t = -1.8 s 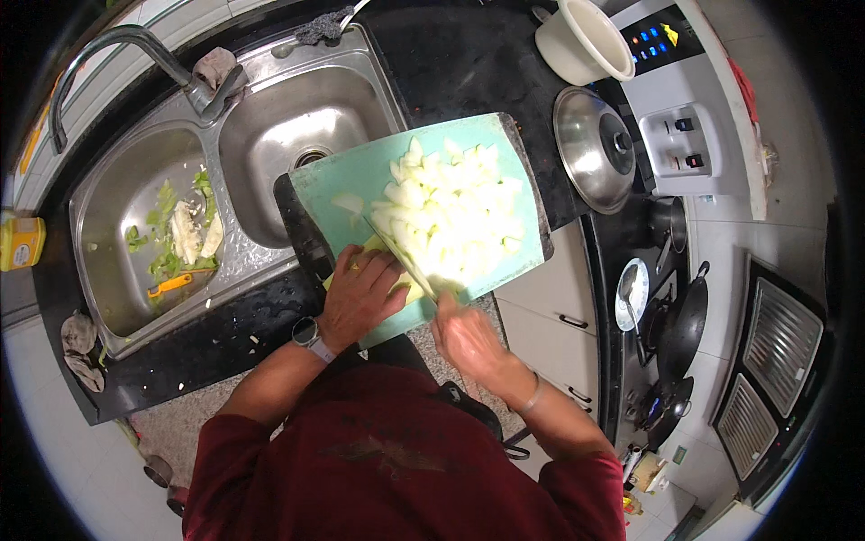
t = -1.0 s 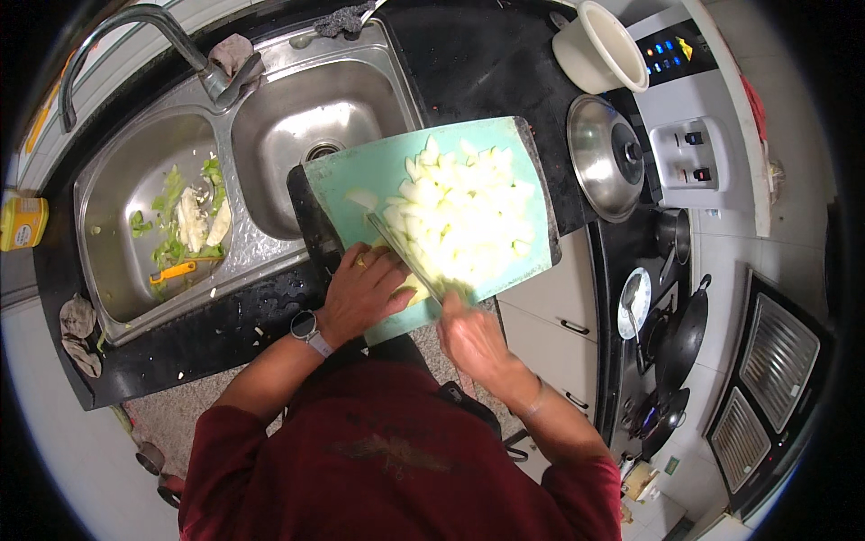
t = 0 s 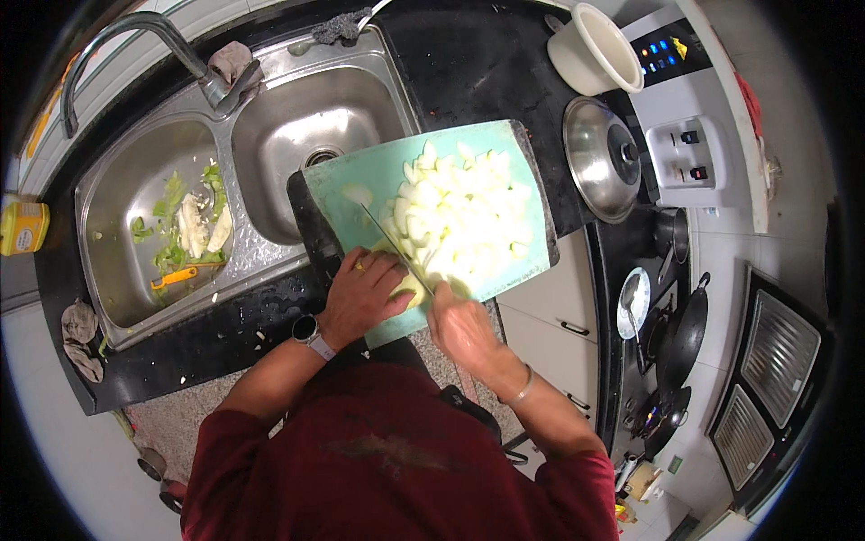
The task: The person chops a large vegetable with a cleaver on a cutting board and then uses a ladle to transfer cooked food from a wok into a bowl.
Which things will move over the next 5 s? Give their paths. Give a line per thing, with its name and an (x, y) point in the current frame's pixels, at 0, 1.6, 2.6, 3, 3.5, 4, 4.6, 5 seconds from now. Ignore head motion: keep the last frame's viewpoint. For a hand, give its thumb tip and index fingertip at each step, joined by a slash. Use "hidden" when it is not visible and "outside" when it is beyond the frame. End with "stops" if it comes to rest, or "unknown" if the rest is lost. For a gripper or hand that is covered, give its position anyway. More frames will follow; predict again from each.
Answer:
steel cleaver: (399, 250) (398, 254) (405, 267) (400, 261) (399, 257) (405, 283) (397, 268) (397, 266)
right hand: (439, 308)/(444, 302) (436, 311)/(441, 314) (440, 328)/(444, 319) (432, 324)/(438, 315) (427, 319)/(432, 310) (442, 338)/(449, 328) (433, 328)/(438, 322) (432, 327)/(439, 321)

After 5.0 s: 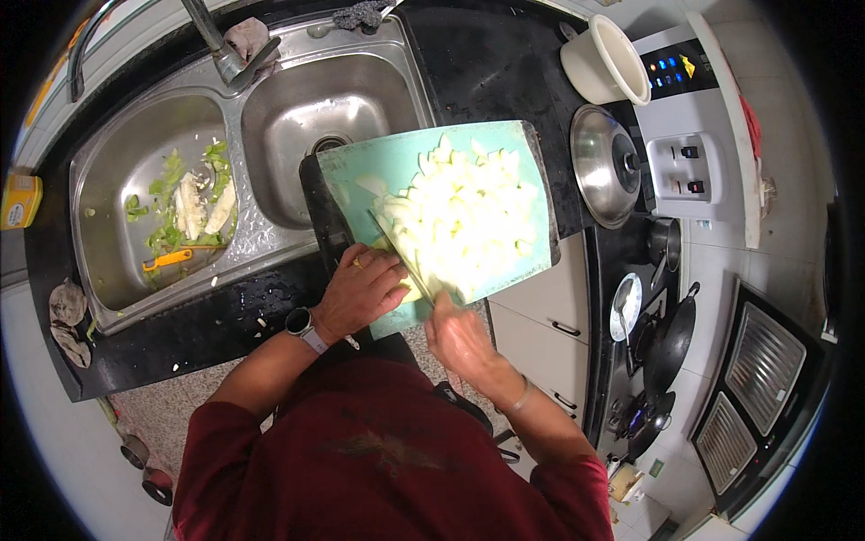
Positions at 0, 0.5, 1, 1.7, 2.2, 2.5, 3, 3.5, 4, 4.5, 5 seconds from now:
steel cleaver: (403, 257) (394, 245) (396, 252) (392, 244) (389, 245) (397, 256) (392, 255) (427, 194) (440, 218) (430, 214) (417, 219)
pile of pale vegetable slices: (461, 216) (461, 216) (461, 216) (461, 216) (461, 216) (461, 216) (461, 216) (483, 192) (472, 192) stops
pale green gourd chunk: hidden hidden hidden hidden hidden hidden hidden (376, 255) (352, 268) (359, 264) (359, 264)
pale green gourd chunk: (409, 288) (408, 288) (407, 288) (404, 287) (402, 289) (403, 289) (402, 292) (395, 288) (420, 265) (423, 246) (423, 247)
left hand: (402, 294)/(403, 274) (403, 293)/(405, 273) (403, 294)/(402, 273) (397, 293)/(399, 274) (397, 294)/(398, 274) (400, 293)/(399, 274) (399, 294)/(400, 273) (397, 306)/(398, 275) (411, 276)/(421, 253) (427, 272)/(431, 253) (425, 264)/(430, 248)
right hand: (435, 320)/(443, 314) (423, 305)/(430, 296) (426, 310)/(433, 304) (424, 308)/(432, 297) (422, 311)/(428, 301) (427, 319)/(433, 311) (423, 312)/(429, 303) (466, 252)/(467, 237) (477, 272)/(480, 262) (472, 272)/(475, 264) (462, 273)/(468, 267)

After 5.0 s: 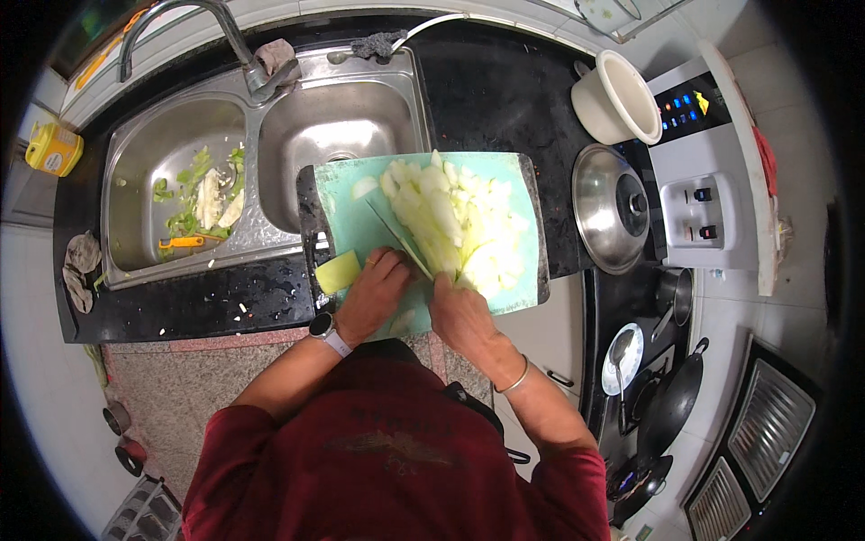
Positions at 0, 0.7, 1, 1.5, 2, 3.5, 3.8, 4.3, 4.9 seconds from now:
steel cleaver: (401, 241) (410, 247) (409, 244) (415, 256) (409, 246) (415, 262) stops
right hand: (439, 299)/(445, 294) (447, 305)/(452, 299) (446, 304)/(451, 296) (450, 316)/(457, 309) (443, 306)/(452, 298) (451, 324)/(454, 310) (454, 323)/(460, 312) (443, 314)/(450, 305) (445, 319)/(454, 311)

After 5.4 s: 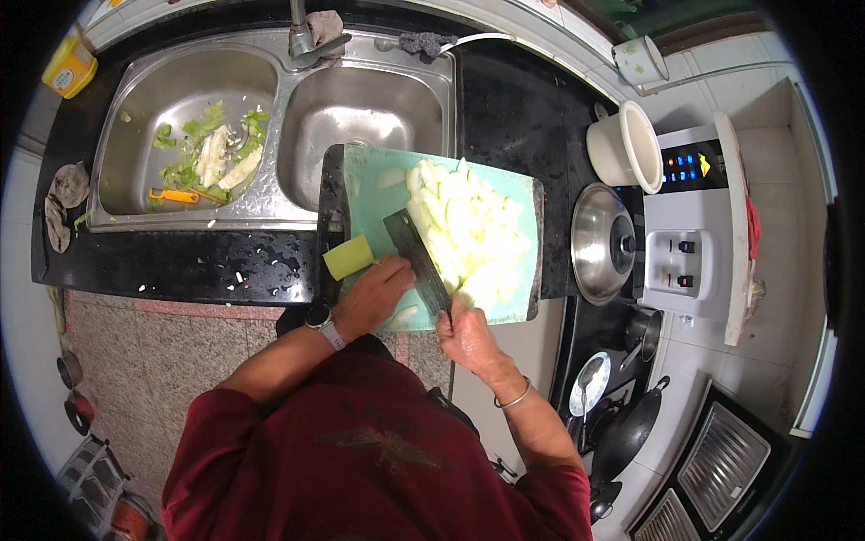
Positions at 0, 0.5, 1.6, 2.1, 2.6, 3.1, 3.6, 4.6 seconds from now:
steel cleaver: (418, 261) (432, 251) (423, 258) (425, 260) (420, 255) (419, 252) (429, 244) (419, 252)
pale green gourd chunk: (349, 257) (349, 257) (349, 257) (349, 257) (349, 257) (349, 257) (405, 257) (402, 260)
left hand: (402, 291)/(414, 275) (405, 295)/(416, 276) (408, 282)/(419, 269) (408, 279)/(418, 268) (408, 281)/(419, 270) (404, 291)/(413, 277) (403, 275)/(409, 252) (398, 270)/(410, 256)
right hand: (441, 314)/(452, 302) (457, 309)/(465, 282) (448, 315)/(456, 309) (450, 319)/(458, 313) (444, 317)/(453, 309) (445, 309)/(454, 303) (451, 301)/(460, 295) (441, 317)/(450, 308)

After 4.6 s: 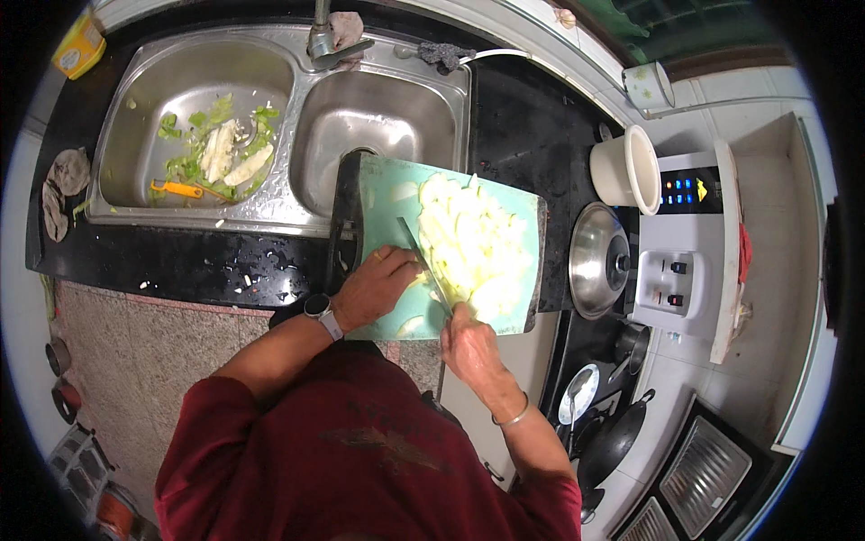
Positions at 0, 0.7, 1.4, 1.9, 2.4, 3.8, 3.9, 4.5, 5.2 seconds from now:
steel cleaver: (426, 264) (424, 264) (423, 262) (414, 251) (419, 265) (409, 260) (406, 256) (410, 262) (405, 251)
left hand: (406, 281)/(419, 268) (408, 282)/(418, 271) (407, 282)/(417, 271) (404, 284)/(415, 274) (401, 284)/(412, 276) (394, 283)/(409, 276) stops
right hand: (445, 328)/(454, 320) (445, 326)/(455, 319) (444, 327)/(452, 320) (432, 311)/(440, 304) (439, 327)/(448, 319) (429, 323)/(438, 316) (427, 318)/(436, 311) (427, 323)/(437, 314) (423, 309)/(432, 302)

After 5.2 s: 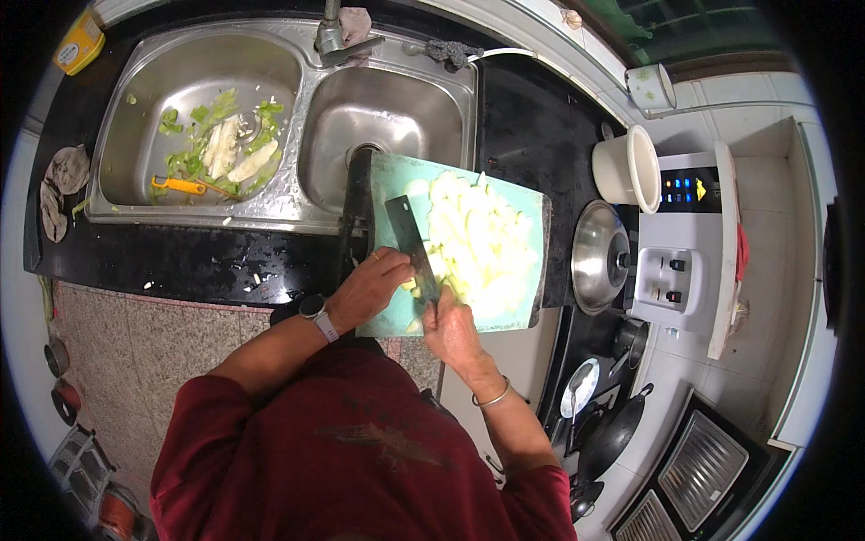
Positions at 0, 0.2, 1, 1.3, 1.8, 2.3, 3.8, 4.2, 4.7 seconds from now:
steel cleaver: (412, 248) (440, 249) (435, 249) (434, 246) (433, 246) (422, 251) (410, 260) (409, 260) (408, 251)
pale green gourd chunk: (407, 280) (411, 281) (398, 255) (395, 266) (407, 270) (403, 274) stops
left hand: (402, 283)/(412, 275) (409, 291)/(414, 276) (400, 266)/(391, 249) (381, 268)/(394, 254) (388, 278)/(399, 269) (386, 285)/(401, 274) stops
right hand: (431, 305)/(439, 298) (450, 307)/(458, 306) (445, 306)/(451, 298) (445, 304)/(452, 302) (443, 306)/(451, 298) (438, 312)/(446, 310) (425, 325)/(436, 315) (422, 323)/(433, 316) (423, 315)/(433, 309)

